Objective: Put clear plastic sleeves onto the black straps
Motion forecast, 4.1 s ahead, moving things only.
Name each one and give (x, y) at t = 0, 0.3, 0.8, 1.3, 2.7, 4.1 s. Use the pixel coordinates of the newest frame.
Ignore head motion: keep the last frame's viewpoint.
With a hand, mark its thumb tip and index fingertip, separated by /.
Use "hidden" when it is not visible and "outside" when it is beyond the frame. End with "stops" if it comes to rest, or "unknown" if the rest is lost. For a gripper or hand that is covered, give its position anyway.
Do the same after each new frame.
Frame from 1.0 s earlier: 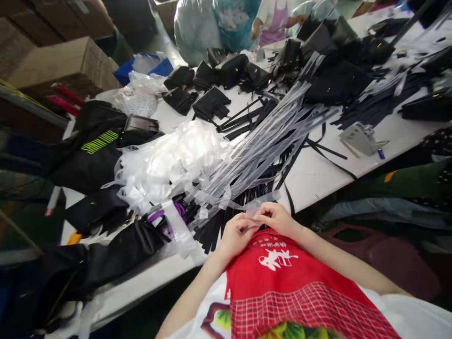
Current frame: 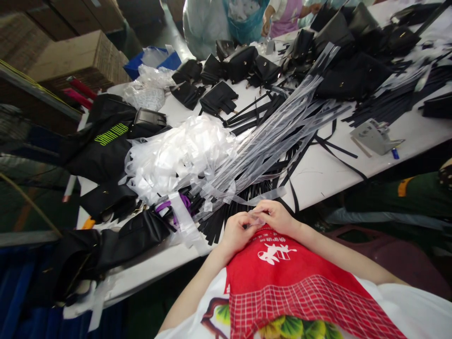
clear plastic sleeve: (256, 218) (255, 221) (245, 211) (243, 218) (247, 234) (248, 231)
left hand: (260, 225)/(261, 228) (261, 229)/(263, 230) (253, 222)/(251, 227) (248, 218)/(251, 225) (250, 221)/(254, 217) (247, 229)/(262, 226)
right hand: (254, 213)/(253, 218) (252, 217)/(258, 222) (258, 213)/(257, 209) (246, 226)/(249, 221) (251, 237)/(249, 239) (253, 232)/(249, 233)

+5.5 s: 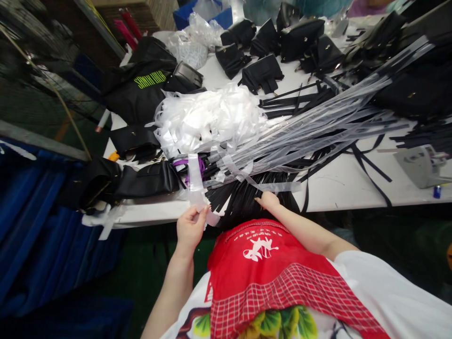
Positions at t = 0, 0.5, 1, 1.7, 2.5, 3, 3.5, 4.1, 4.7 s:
clear plastic sleeve: (209, 215) (209, 209) (211, 212) (215, 219) (227, 208) (229, 209) (240, 208) (250, 219) (247, 205)
long black strap: hidden (261, 196) (254, 189) (275, 167) (284, 158) (276, 164) (261, 176) (294, 177) (277, 172)
left hand: (208, 208)/(208, 208) (209, 202)/(211, 201) (211, 204)/(213, 203) (222, 227)/(227, 233) (227, 218)/(231, 224) (230, 219)/(235, 225) (243, 215)/(244, 223) (252, 228)/(249, 233) (249, 210)/(247, 222)
right hand: (255, 199)/(261, 203) (259, 194)/(263, 197) (251, 178)/(248, 180) (259, 177)/(248, 167) (270, 178)/(272, 189) (263, 184)/(269, 195) (259, 185)/(257, 206) (326, 166)/(284, 181) (270, 182)/(255, 195)

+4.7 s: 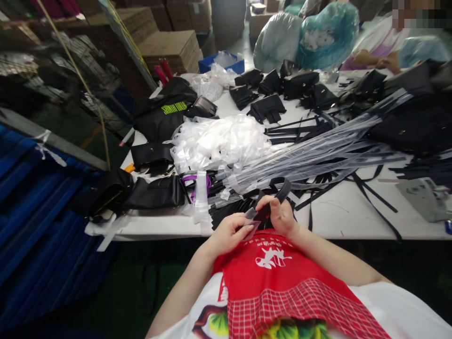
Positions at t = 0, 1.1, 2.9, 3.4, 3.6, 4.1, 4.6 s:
clear plastic sleeve: (251, 221) (257, 217) hidden hidden hidden (242, 224) (238, 229)
long black strap: (279, 191) (299, 201) hidden hidden (270, 180) (258, 192) (250, 209)
left hand: (253, 226)/(250, 239) (272, 204)/(274, 217) unknown
right hand: (272, 199)/(258, 211) (315, 189)/(299, 209) unknown

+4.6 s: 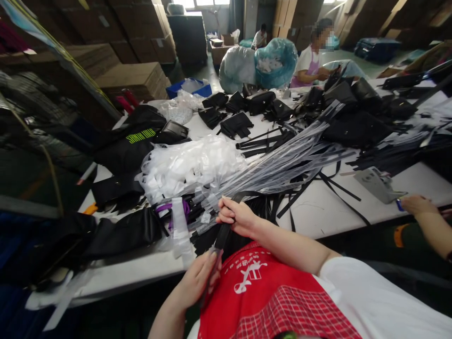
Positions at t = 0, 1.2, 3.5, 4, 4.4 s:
clear plastic sleeve: (214, 261) (213, 269) (222, 248) (203, 288) (204, 289)
long black strap: (223, 235) (229, 236) (233, 211) (233, 195) (241, 191)
left hand: (217, 252)/(220, 268) (218, 262)/(219, 279) (224, 250)/(226, 257) (229, 226)/(231, 240) (231, 230)/(233, 245)
right hand: (220, 200)/(220, 209) (236, 188)/(237, 196) (233, 167)/(227, 179) (239, 155)/(225, 152) (255, 144)/(249, 136)

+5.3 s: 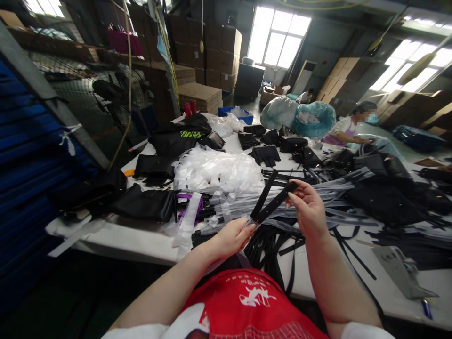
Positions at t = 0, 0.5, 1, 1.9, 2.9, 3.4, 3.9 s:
clear plastic sleeve: (239, 249) (240, 246) (239, 239) (237, 239) (274, 181) (333, 175) (295, 183)
long black strap: (267, 205) (260, 204) (254, 207) (250, 215) (271, 183) (333, 175) (295, 183)
left hand: (258, 225)/(250, 239) (262, 220)/(253, 233) (255, 219)/(251, 229) (246, 213)/(252, 226) (218, 248)/(217, 245) (221, 202)/(217, 200) (245, 188)/(245, 196)
right hand: (289, 193)/(291, 182) (266, 210)/(264, 197) (251, 219)/(254, 217) (257, 216)/(262, 225) (336, 138)/(322, 136) unknown

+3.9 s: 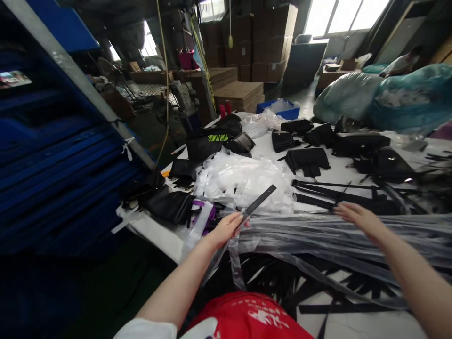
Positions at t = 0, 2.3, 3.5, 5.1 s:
clear plastic sleeve: (332, 222) (292, 229) outside outside
long black strap: (332, 222) (292, 229) outside outside
clear plastic sleeve: (237, 268) (237, 268) (231, 285) hidden
left hand: (245, 216)/(249, 224) (201, 208)/(206, 209) (239, 251)/(237, 255) outside
right hand: (324, 204)/(322, 204) (420, 202)/(428, 199) (263, 332)/(262, 328) (198, 218)/(203, 216)

